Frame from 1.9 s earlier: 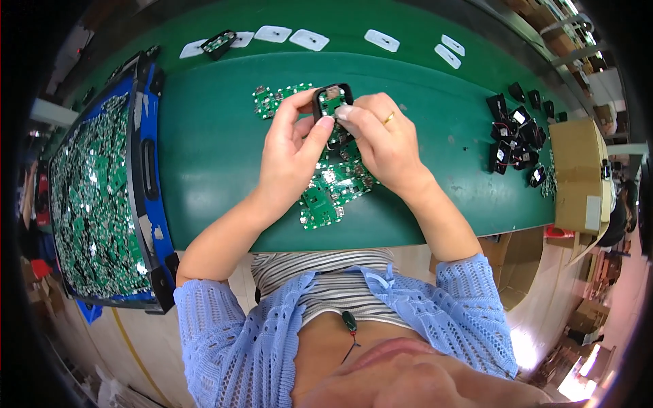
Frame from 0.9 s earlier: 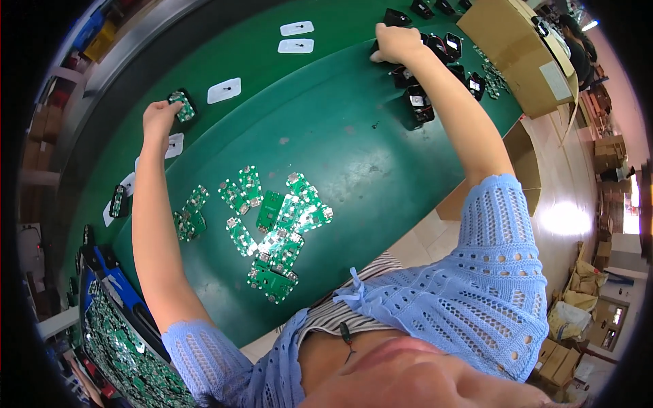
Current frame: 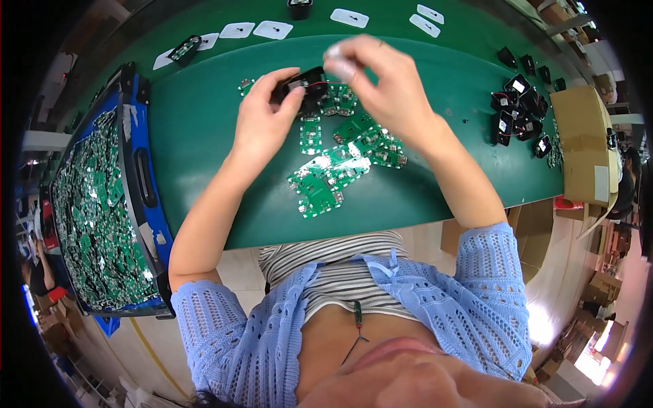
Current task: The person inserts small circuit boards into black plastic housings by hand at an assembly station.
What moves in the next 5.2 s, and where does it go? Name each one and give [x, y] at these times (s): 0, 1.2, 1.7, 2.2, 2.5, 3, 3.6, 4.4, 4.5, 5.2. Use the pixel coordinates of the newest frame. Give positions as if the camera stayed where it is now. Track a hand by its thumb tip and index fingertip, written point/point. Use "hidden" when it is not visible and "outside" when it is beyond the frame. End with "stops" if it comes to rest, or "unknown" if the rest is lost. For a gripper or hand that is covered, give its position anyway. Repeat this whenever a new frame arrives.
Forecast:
black plastic housing with circuit board: [299, 7] [294, 8] [271, 12] stops
black plastic housing: [303, 90] [297, 103] [295, 95] [316, 88] [285, 69] [304, 79] [305, 82] [302, 78] [297, 80] [298, 84]
small green circuit board: [346, 99] [346, 99] [346, 99] [346, 99] [346, 99] [342, 96] [341, 112] [356, 76] [355, 51] [312, 60]
left hand: [300, 90]/[295, 73] [281, 23]/[295, 11] [286, 68]/[271, 53] [309, 88]/[293, 74] [275, 66]/[267, 53] [286, 79]/[292, 73] [289, 80]/[292, 75] [284, 75]/[289, 70] [281, 76]/[285, 72] unknown
right hand: [337, 65]/[338, 55] [322, 15]/[302, 10] [342, 69]/[342, 56] [334, 75]/[338, 56] [332, 69]/[326, 41] [353, 102]/[353, 78] [360, 104]/[343, 89] [378, 81]/[377, 80] [378, 63]/[374, 63] [340, 67]/[336, 71]

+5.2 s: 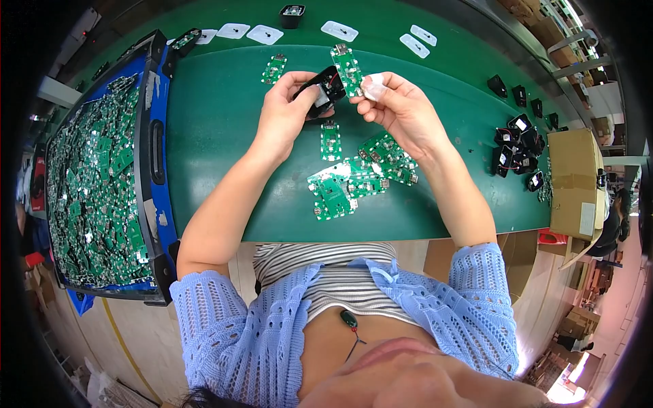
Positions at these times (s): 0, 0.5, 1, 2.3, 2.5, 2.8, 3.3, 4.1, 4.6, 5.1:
black plastic housing: [317, 91] [317, 94] [310, 97] [321, 114] [323, 111] [320, 109] [324, 109] [322, 95] [317, 86] [334, 90]
small green circuit board: [348, 70] [342, 80] [333, 83] [348, 116] [350, 114] [345, 103] [344, 99] [348, 87] [342, 78] [353, 95]
right hand: [371, 82]/[365, 84] [364, 86]/[362, 87] [352, 97]/[360, 72] [357, 106]/[361, 98] [362, 103]/[366, 96] [362, 111]/[367, 105] [361, 112]/[365, 104] [332, 103]/[346, 102] [329, 92]/[348, 93] [353, 93]/[354, 86]

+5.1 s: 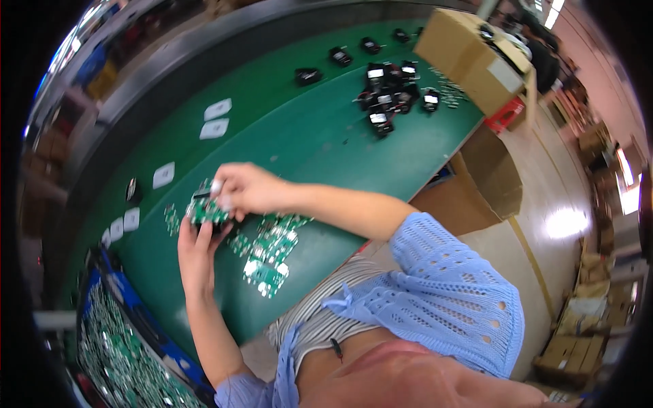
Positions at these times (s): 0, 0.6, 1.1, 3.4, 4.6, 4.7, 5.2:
black plastic housing: [207, 209] [197, 226] [204, 221] [184, 164] stops
black plastic housing: [308, 76] [308, 76] [308, 76] [239, 180] [177, 219] [174, 219] [187, 220]
small green circuit board: [209, 211] [209, 241] [214, 212] [212, 129] stops
small green circuit board: [203, 194] [203, 194] [203, 194] [203, 194] [203, 194] [203, 194] [221, 190]
left hand: [208, 218]/[205, 202] [206, 216]/[207, 204] [205, 219]/[209, 198] [228, 162]/[244, 158] [174, 225]/[181, 211] [172, 224]/[178, 211] [187, 217]/[191, 204]
right hand: [218, 202]/[216, 194] [229, 233]/[213, 218] [230, 203]/[224, 201] [258, 181]/[250, 172] [229, 167]/[225, 154] [221, 180]/[207, 169] [238, 173]/[230, 162]

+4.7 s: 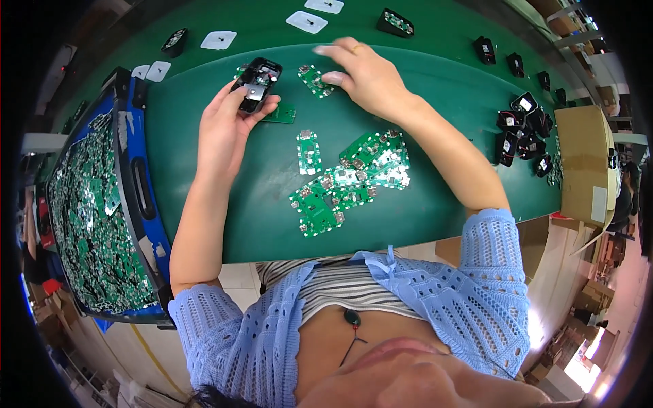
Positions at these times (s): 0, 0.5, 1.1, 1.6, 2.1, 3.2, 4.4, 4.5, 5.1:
black plastic housing: [257, 85] [270, 95] [302, 113] [293, 118] [298, 130] [270, 138] [279, 133] [280, 134] [282, 140]
small green circuit board: [315, 82] [330, 86] [296, 75] [315, 134] [307, 145] [292, 129] [296, 129] stops
left hand: [242, 85]/[256, 75] [267, 88]/[279, 77] [296, 98]/[315, 86] [295, 104]/[315, 98] [300, 104]/[324, 101] [303, 114]/[306, 100] [307, 124]/[302, 93] [309, 125]/[304, 93] [310, 127]/[310, 97]
right hand: [329, 74]/[322, 52] [351, 79]/[350, 63] [335, 90]/[328, 80] [375, 123]/[367, 89] [363, 131]/[360, 79] [335, 112]/[338, 107] [342, 124]/[341, 117] [341, 126]/[341, 117] [341, 123]/[347, 118]

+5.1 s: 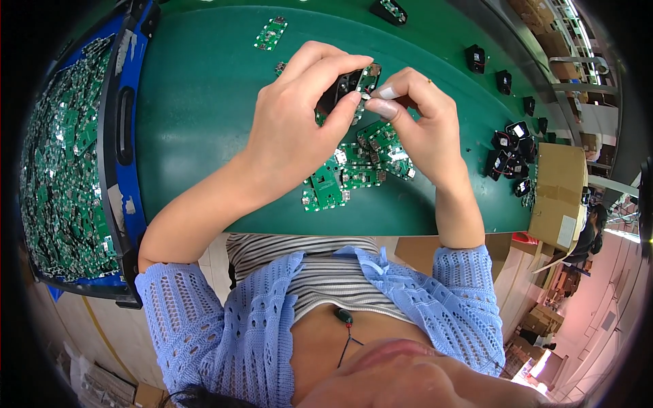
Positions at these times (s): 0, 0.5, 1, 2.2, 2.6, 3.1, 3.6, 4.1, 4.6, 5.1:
black plastic housing: [340, 92] [322, 55] [346, 71] [357, 78] [330, 53] [402, 23] [392, 9] outside stops
black plastic housing: [475, 58] [475, 58] [475, 58] [475, 58] [475, 58] [475, 58] [450, 33] [445, 62] [337, 76] [357, 130]
small green circuit board: [365, 90] [347, 59] [345, 84] [361, 78] [334, 53] [408, 24] [392, 5] outside stops
small green circuit board: hidden hidden hidden hidden hidden hidden hidden hidden [387, 139] [392, 112]
left hand: [353, 93]/[365, 63] [338, 59]/[340, 30] [337, 64]/[341, 52] [350, 81]/[349, 61] [334, 44]/[342, 37] [427, 21]/[423, 14] [436, 2]/outside [416, 45]/[412, 38] [314, 74]/[319, 66] [351, 121]/[355, 113]
right hand: [376, 100]/[385, 96] [357, 62]/[372, 52] [366, 85]/[381, 55] [370, 81]/[380, 80] [365, 67]/[390, 35] [426, 34]/[432, 23] [431, 38]/[459, 27] [437, 54]/[437, 49] [387, 152]/[389, 121] [404, 116]/[407, 105]

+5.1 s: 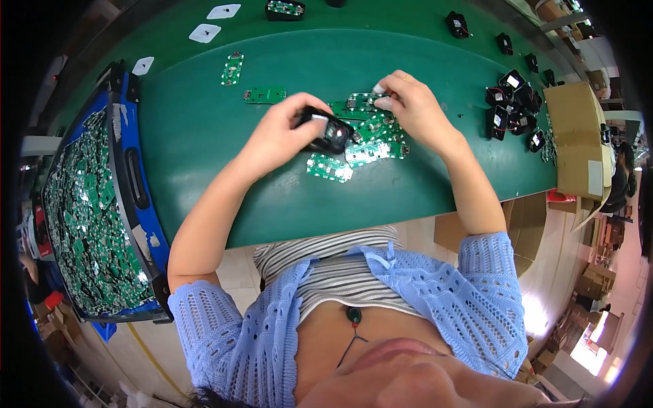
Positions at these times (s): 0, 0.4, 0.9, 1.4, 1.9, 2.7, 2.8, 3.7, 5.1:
black plastic housing: [324, 131] [300, 98] [292, 104] [293, 103] [291, 103] [288, 107] [287, 108] [286, 107] [282, 105]
small green circuit board: [367, 102] [342, 86] [316, 93] [322, 84] [315, 89] [316, 106] [317, 113] [319, 105] [309, 94]
left hand: [324, 123]/[328, 114] [300, 92]/[296, 86] [299, 93]/[293, 87] [297, 93]/[293, 88] [297, 91]/[294, 85] [311, 98]/[302, 87] [308, 99]/[302, 79] [313, 104]/[309, 85] [300, 102]/[289, 77]
right hand: [380, 101]/[380, 90] [371, 97]/[373, 74] [345, 97]/[358, 81] [350, 88]/[365, 74] [345, 91]/[359, 74] [325, 110]/[323, 88] [326, 104]/[328, 91] [328, 96]/[331, 86] [325, 102]/[328, 92]

